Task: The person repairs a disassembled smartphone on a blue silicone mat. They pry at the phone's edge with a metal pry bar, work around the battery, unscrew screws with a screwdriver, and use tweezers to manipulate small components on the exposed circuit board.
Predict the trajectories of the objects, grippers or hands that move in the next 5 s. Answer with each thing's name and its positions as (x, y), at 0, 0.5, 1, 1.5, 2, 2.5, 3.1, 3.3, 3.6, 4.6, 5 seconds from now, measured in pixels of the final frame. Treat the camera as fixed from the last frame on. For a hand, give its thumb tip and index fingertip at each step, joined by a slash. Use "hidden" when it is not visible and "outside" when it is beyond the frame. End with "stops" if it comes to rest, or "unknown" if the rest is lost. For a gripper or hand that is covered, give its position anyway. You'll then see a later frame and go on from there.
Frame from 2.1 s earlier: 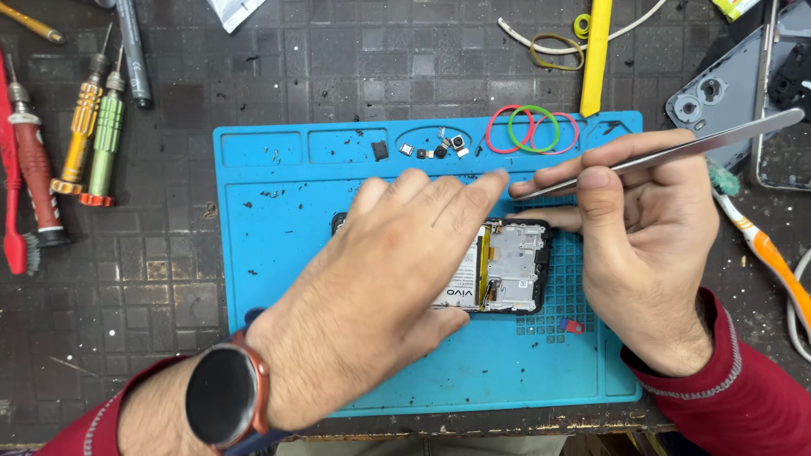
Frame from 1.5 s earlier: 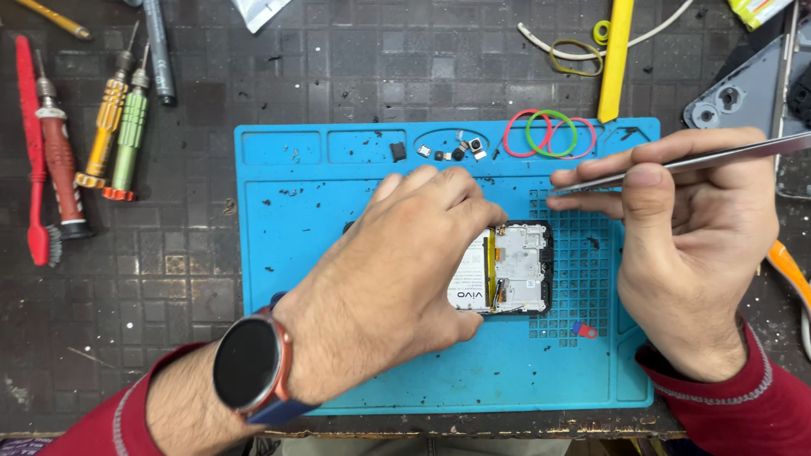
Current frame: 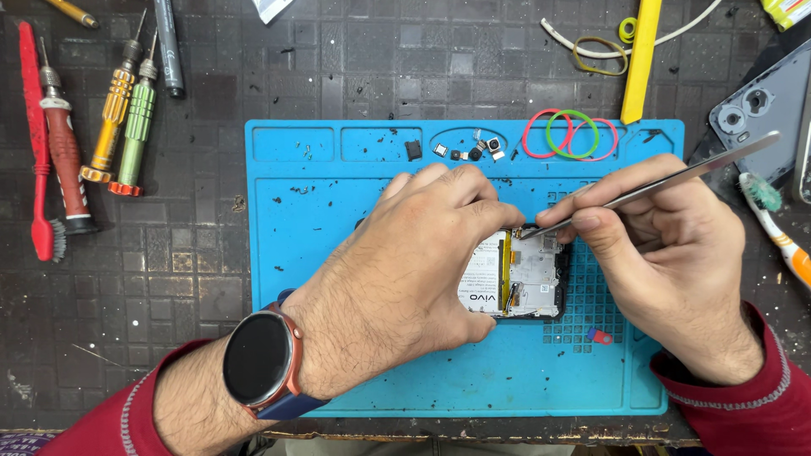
opened smartphone with exposed battery: (485, 272) (484, 265) (497, 254) (468, 236) (482, 267) (492, 227) (492, 232) (483, 243) stops
long metal tweezers: (651, 186) (634, 184) (628, 181) (570, 182) (596, 206) (594, 178) (594, 182) (592, 188) (588, 194) stops
left hand: (479, 322)/(513, 227) (476, 312)/(508, 222) (489, 295)/(516, 216) (462, 267)/(484, 206) (467, 299)/(488, 240) (488, 266)/(511, 199) (486, 271)/(511, 201) (478, 281)/(501, 211) (478, 284)/(498, 217) stops
right hand: (583, 212)/(590, 200) (571, 204)/(578, 193) (574, 200)/(582, 190) (528, 197)/(537, 189) (545, 222)/(552, 214) (557, 195)/(559, 185) (555, 197)/(557, 187) (550, 204)/(551, 194) stops

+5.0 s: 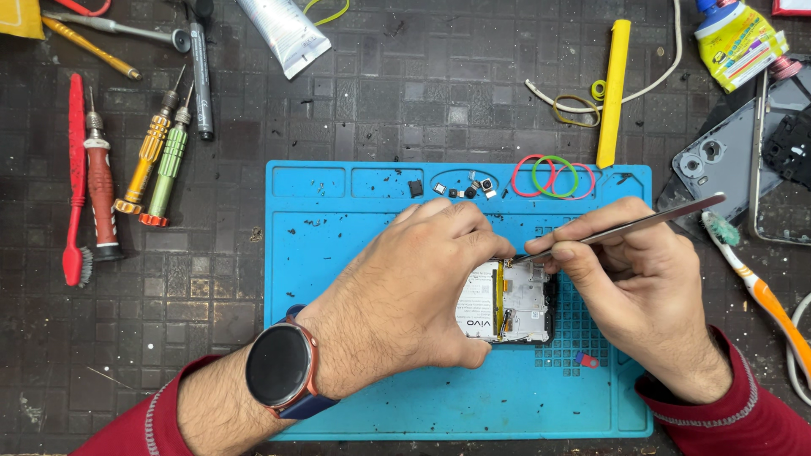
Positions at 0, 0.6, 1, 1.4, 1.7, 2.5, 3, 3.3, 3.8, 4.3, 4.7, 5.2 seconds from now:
right hand: (565, 248)/(567, 235) (562, 248)/(567, 235) (557, 251)/(561, 238) (555, 252)/(558, 239) (554, 253)/(557, 240) (573, 249)/(584, 222) (559, 252)/(583, 223) (556, 253)/(578, 225) (560, 253)/(587, 232) (559, 254)/(585, 228) (556, 258)/(581, 235) (561, 250)/(586, 225)

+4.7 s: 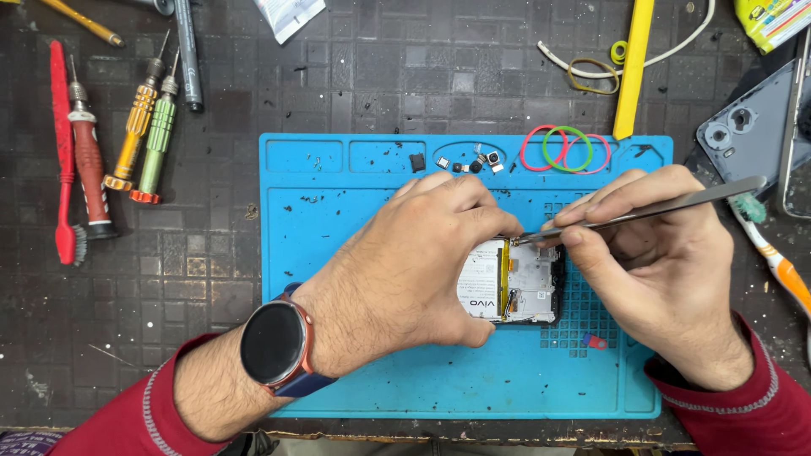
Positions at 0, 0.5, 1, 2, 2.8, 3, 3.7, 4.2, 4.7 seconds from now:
long metal tweezers: (640, 212) (636, 200) (655, 196) (668, 186) stops
left hand: (480, 324)/(511, 235) (478, 326)/(510, 234) (479, 325)/(511, 235) (478, 322)/(507, 237) (482, 321)/(513, 229) (483, 319)/(513, 227) (482, 320)/(514, 219) (483, 322)/(515, 212) (481, 328)/(514, 201)
right hand: (571, 235)/(601, 210) (577, 227)/(606, 199) (592, 216)/(627, 198) (600, 206)/(633, 190) stops

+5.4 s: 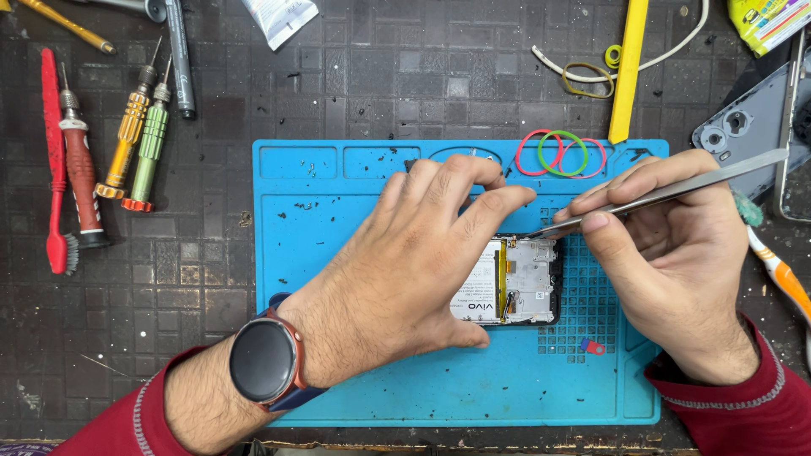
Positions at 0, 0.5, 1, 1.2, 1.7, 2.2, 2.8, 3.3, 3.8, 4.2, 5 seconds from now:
left hand: (478, 335)/(521, 193) (501, 271)/(478, 207) (487, 208)/(462, 187) (501, 220)/(448, 204) (446, 357)/(478, 206) (452, 328)/(472, 210) (450, 328)/(465, 228) (458, 330)/(460, 223) (458, 329)/(458, 222) (459, 330)/(456, 222) (454, 333)/(455, 228)

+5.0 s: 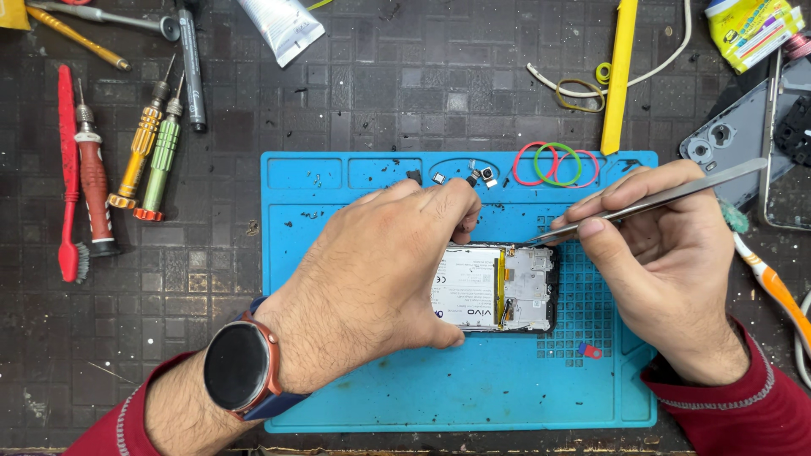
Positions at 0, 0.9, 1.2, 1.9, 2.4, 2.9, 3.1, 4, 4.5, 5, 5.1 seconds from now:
opened smartphone with exposed battery: (469, 288) (467, 290) (467, 291) (470, 293) (470, 294) (471, 296) (471, 297) (481, 305) (510, 334) (503, 339) (503, 338)
long metal tweezers: (650, 201) (652, 200) (651, 201) (653, 201) (651, 201) (651, 202) (650, 203) (707, 188) (706, 406) (598, 392) (598, 394)
left hand: (456, 336)/(457, 234) (455, 341)/(456, 237) (459, 344)/(459, 237) (456, 344)/(452, 231) (456, 343)/(451, 229) (459, 349)/(450, 228) (456, 346)/(450, 230) (451, 346)/(444, 269) (482, 305)/(471, 306) (475, 311)/(466, 312) (473, 311)/(466, 311)
right hand: (588, 222)/(616, 204) (593, 220)/(619, 202) (594, 222)/(620, 205) (594, 221)/(623, 198) (593, 222)/(622, 196) (591, 223)/(621, 197) (591, 224)/(622, 198) (689, 191)/(693, 190) (627, 333)/(629, 322) (541, 370)/(525, 349) (542, 369)/(527, 349)

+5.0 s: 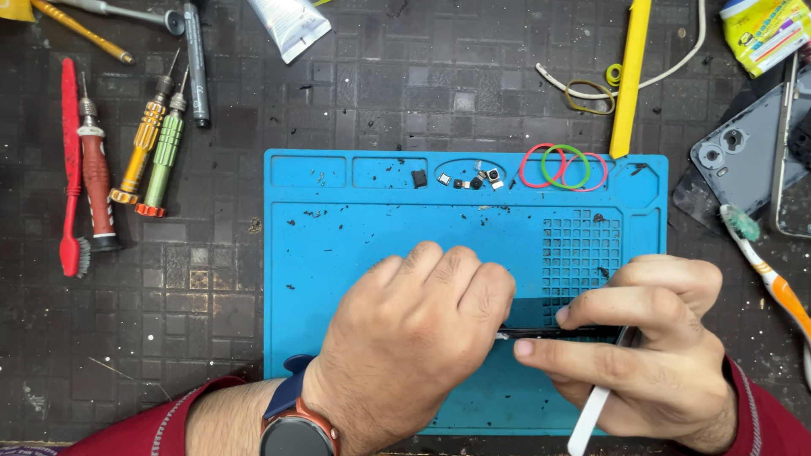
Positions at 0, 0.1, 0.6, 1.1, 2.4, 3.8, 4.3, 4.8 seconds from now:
opened smartphone with exposed battery: (509, 333) (510, 333) (505, 334) (502, 332) (507, 298) (483, 273) (477, 291) (469, 301)
long metal tweezers: (602, 390) (603, 392) (586, 377) (583, 367) (719, 304) (753, 220) (723, 193) (755, 156)
left hand: (480, 307)/(471, 307) (478, 306)/(471, 306) (477, 310)/(471, 306) (467, 313)/(467, 306) (489, 327)/(485, 276) (478, 324)/(476, 229) (463, 348)/(464, 255) (477, 365)/(453, 273)
right hand: (544, 367)/(530, 345) (545, 367)/(532, 345) (544, 358)/(530, 339) (549, 351)/(528, 336) (666, 264)/(665, 260) (691, 208)/(693, 217) (674, 191)/(663, 189) (706, 161)/(697, 160)

